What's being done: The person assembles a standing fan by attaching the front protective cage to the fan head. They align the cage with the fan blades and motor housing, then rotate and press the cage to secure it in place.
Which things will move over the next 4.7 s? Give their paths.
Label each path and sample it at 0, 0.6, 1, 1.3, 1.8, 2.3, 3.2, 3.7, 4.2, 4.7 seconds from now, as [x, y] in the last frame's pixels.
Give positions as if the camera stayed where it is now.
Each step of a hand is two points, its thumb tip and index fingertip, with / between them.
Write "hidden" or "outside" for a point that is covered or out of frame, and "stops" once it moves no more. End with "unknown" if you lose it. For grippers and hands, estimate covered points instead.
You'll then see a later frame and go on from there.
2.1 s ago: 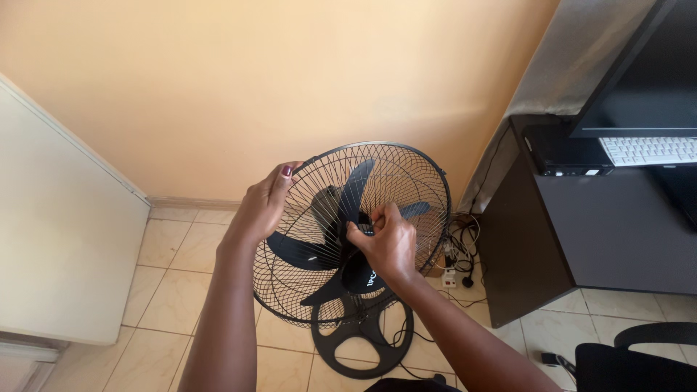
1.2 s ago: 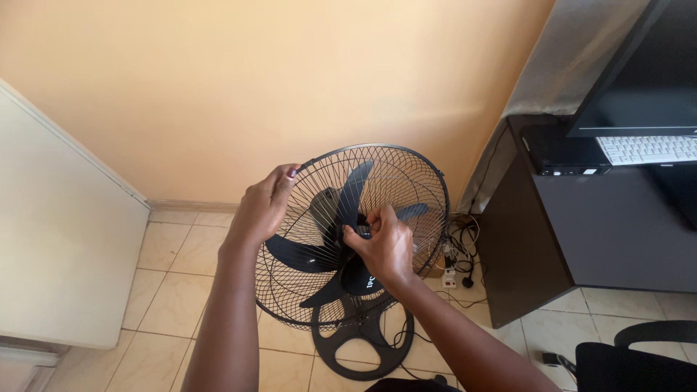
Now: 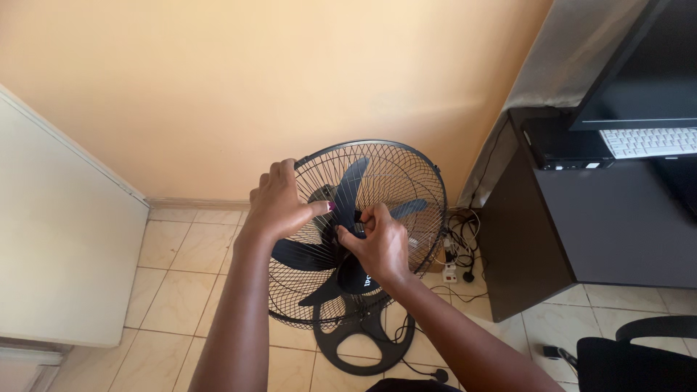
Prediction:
left hand: [331, 208]/[292, 166] [326, 198]/[292, 166] [324, 197]/[292, 170] [318, 198]/[288, 170] stops
right hand: [340, 232]/[366, 224] [341, 231]/[364, 222] [348, 230]/[366, 214] [406, 193]/[413, 188] [419, 199]/[441, 172] [420, 199]/[439, 174] [422, 196]/[438, 182] [422, 200]/[436, 176] [423, 200]/[439, 177] [425, 200]/[454, 167]

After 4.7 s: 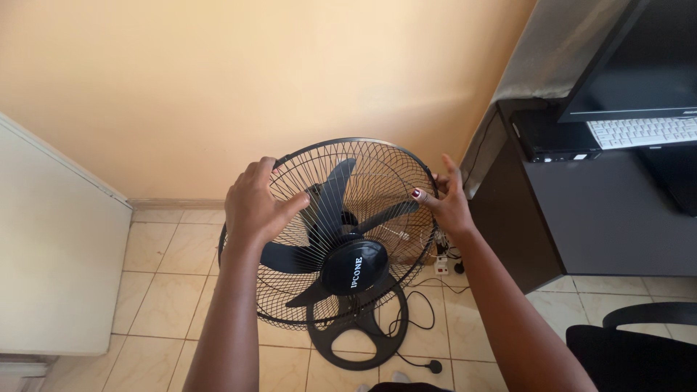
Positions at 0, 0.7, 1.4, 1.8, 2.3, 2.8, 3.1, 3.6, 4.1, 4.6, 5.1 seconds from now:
right hand: [415, 194]/[443, 159] [415, 195]/[429, 171] [418, 194]/[430, 172] [416, 195]/[431, 169] [415, 194]/[437, 167] [380, 189]/[394, 156] [337, 204]/[341, 150] [325, 206]/[321, 153] [321, 204]/[310, 151] stops

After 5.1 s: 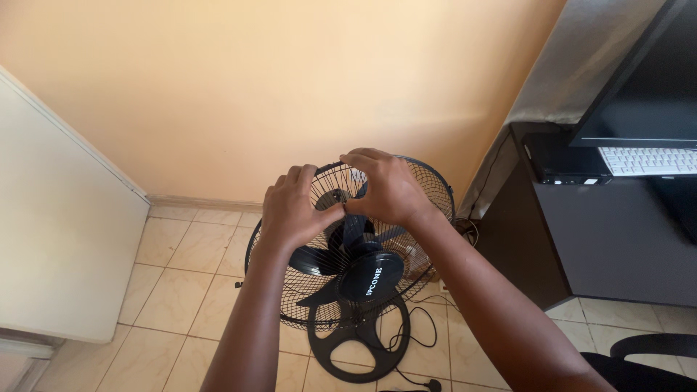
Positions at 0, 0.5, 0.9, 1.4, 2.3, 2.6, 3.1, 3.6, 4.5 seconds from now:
left hand: [341, 212]/[313, 174] [339, 215]/[313, 161] [323, 230]/[284, 182] [318, 232]/[281, 188] [311, 227]/[282, 191] [314, 228]/[283, 190] [232, 239]/[244, 238] [239, 288]/[244, 280] [247, 292]/[245, 283]
right hand: [349, 206]/[345, 155] [349, 205]/[344, 155] [352, 203]/[346, 156] [351, 201]/[345, 154] [322, 223]/[312, 166] [317, 218]/[308, 173] [323, 218]/[307, 176] stops

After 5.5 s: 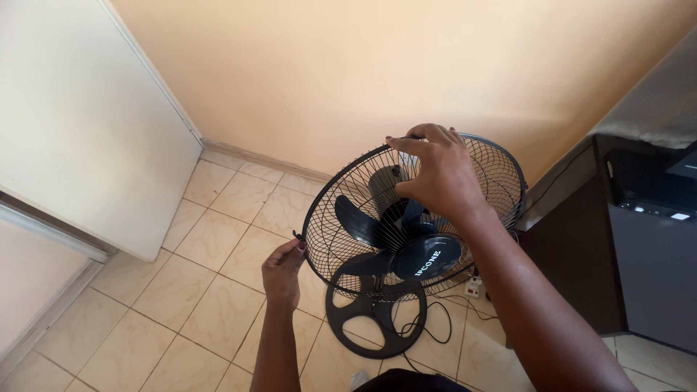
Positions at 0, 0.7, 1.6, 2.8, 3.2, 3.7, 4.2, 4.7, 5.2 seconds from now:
left hand: [299, 248]/[299, 241] [298, 249]/[299, 242] [340, 228]/[276, 172] [377, 209]/[364, 157] [377, 206]/[367, 171] [376, 205]/[367, 186] [377, 207]/[373, 205] [373, 211]/[370, 210] [373, 210]/[370, 210]
right hand: [405, 185]/[393, 143] [406, 188]/[397, 140] [408, 187]/[392, 142] [414, 186]/[398, 142] [412, 188]/[399, 144] [412, 188]/[400, 143] [414, 187]/[403, 139] [429, 208]/[456, 164] [467, 215]/[497, 182]

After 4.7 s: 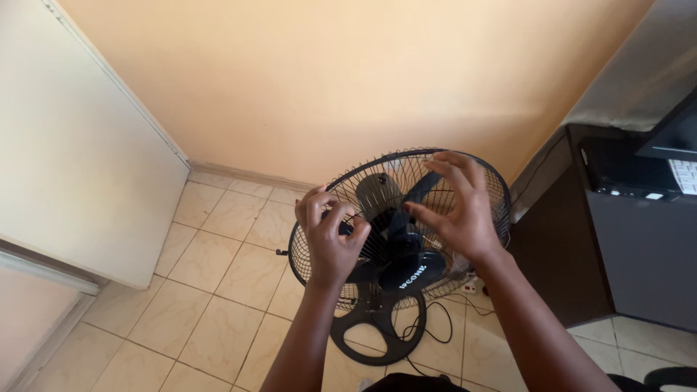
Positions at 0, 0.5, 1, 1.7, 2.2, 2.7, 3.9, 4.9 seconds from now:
left hand: [354, 219]/[350, 219] [353, 219]/[350, 219] [351, 219]/[347, 219] [349, 219]/[345, 218] [350, 221]/[346, 219] [348, 219]/[345, 217] [347, 221]/[327, 181] [349, 219]/[326, 179]
right hand: [407, 210]/[427, 165] [445, 213]/[470, 178] [444, 210]/[478, 189] [440, 213]/[468, 187] [444, 207]/[470, 198] [442, 202]/[469, 192] [445, 199]/[465, 185] [392, 205]/[394, 144]

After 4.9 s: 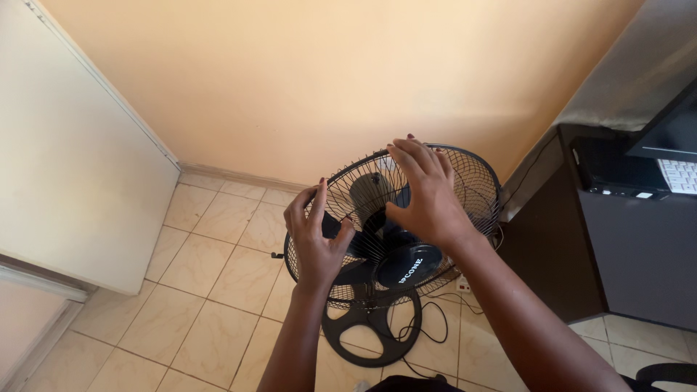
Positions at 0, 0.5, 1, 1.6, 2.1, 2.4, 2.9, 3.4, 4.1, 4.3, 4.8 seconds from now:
left hand: [347, 220]/[323, 181] [345, 219]/[322, 180] [345, 218]/[320, 180] [326, 245]/[279, 209] [331, 267]/[286, 256] [334, 267]/[283, 257] [330, 267]/[285, 255] [332, 266]/[275, 250] stops
right hand: [391, 206]/[392, 144] [389, 196]/[390, 147] [391, 193]/[380, 150] [393, 192]/[381, 152] [390, 190]/[379, 150] stops

